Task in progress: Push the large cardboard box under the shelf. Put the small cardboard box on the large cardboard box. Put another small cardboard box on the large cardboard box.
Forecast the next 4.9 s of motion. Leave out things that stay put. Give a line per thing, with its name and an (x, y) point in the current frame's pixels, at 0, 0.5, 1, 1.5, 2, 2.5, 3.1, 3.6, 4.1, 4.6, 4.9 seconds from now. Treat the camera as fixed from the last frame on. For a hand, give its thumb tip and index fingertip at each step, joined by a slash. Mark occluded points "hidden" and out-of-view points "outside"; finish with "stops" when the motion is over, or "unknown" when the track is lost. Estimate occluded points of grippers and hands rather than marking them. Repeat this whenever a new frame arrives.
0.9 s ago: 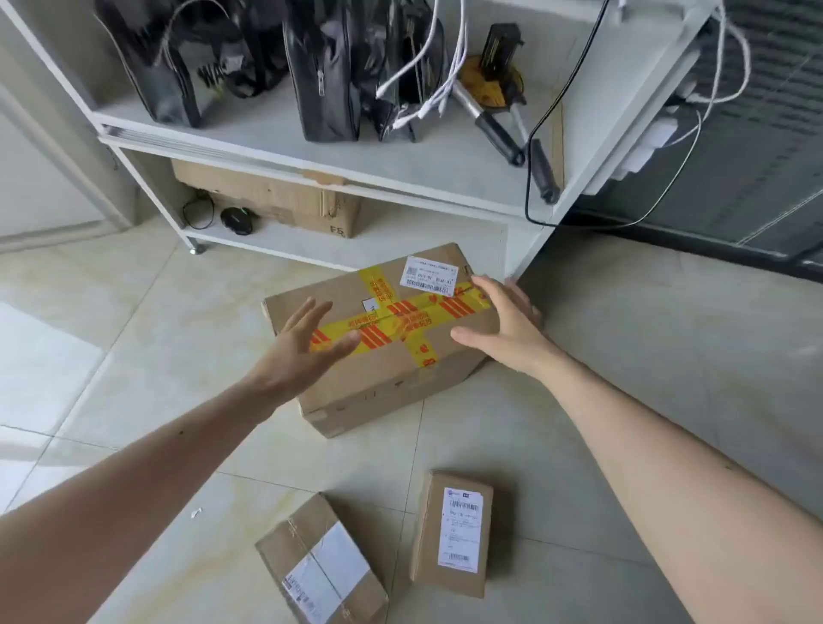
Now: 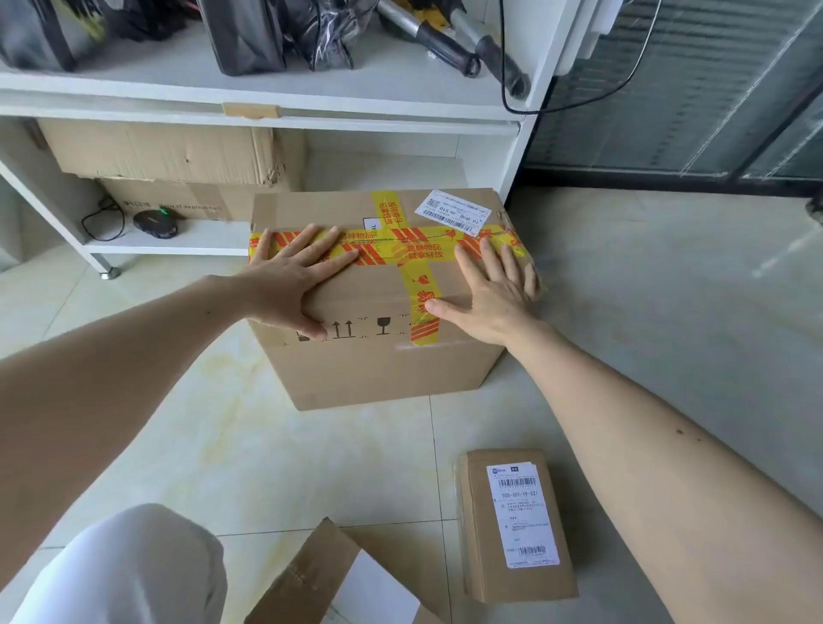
large cardboard box with yellow tape: (390, 293) (383, 298) (395, 319) stops
small cardboard box with clear tape and white label: (345, 592) (345, 592) (345, 592) outside (319, 506) (264, 303) (324, 215) (320, 209) stops
small cardboard box with blue print and white label: (514, 524) (514, 524) (514, 524) (514, 524) (514, 524) (514, 524) (514, 524) (514, 524) (517, 525) (543, 495) (636, 430)
left hand: (328, 335)/(356, 244) (317, 334)/(357, 246) (324, 393)/(260, 338) (331, 567)/(242, 613) (301, 466)/(190, 467) (248, 267)/(106, 199) (333, 177)/(312, 136) (537, 200)/(525, 129) (509, 477)/(458, 442) (538, 481)/(496, 435) (628, 432)/(576, 347)
right hand: (427, 302)/(460, 244) (422, 309)/(465, 253) (399, 364)/(419, 302) (323, 565)/(361, 539) (300, 459)/(338, 403) (257, 225)/(332, 196) (341, 177)/(368, 159) (531, 233)/(557, 221) (537, 475)/(581, 474) (562, 473)/(577, 483) (683, 410)/(678, 430)

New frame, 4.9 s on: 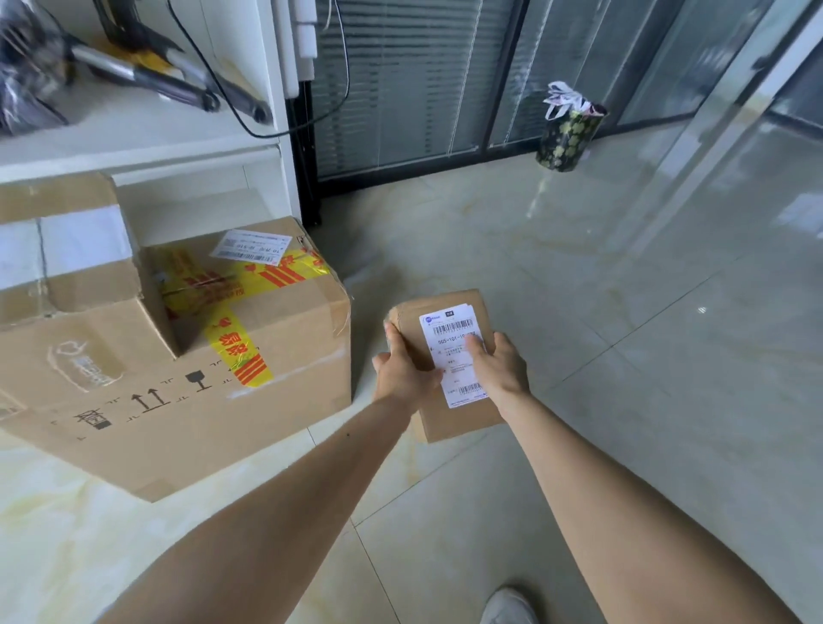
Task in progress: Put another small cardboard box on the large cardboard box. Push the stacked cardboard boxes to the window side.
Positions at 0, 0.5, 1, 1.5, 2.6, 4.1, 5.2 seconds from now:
large cardboard box with yellow tape: (199, 367) (199, 367) (199, 367) (199, 367) (226, 358) (439, 218) (405, 134)
small cardboard box with clear tape and white label: (71, 289) (71, 289) (71, 289) (71, 289) (159, 273) (413, 166) (367, 92)
small cardboard box with blue print and white label: (447, 363) (289, 200) (233, 233) (242, 236) (298, 237) (488, 148) (423, 77)
left hand: (443, 367)/(386, 319) (291, 204)/(198, 155) (217, 209)/(164, 191) outside (131, 404)/(82, 312) (377, 249)/(365, 191) (364, 139)/(348, 94)
right hand: (472, 333)/(478, 349) (331, 163)/(340, 183) (259, 180)/(274, 206) (338, 299)/(318, 232) (322, 341)/(332, 266) (497, 228)/(514, 204) (441, 136)/(442, 98)

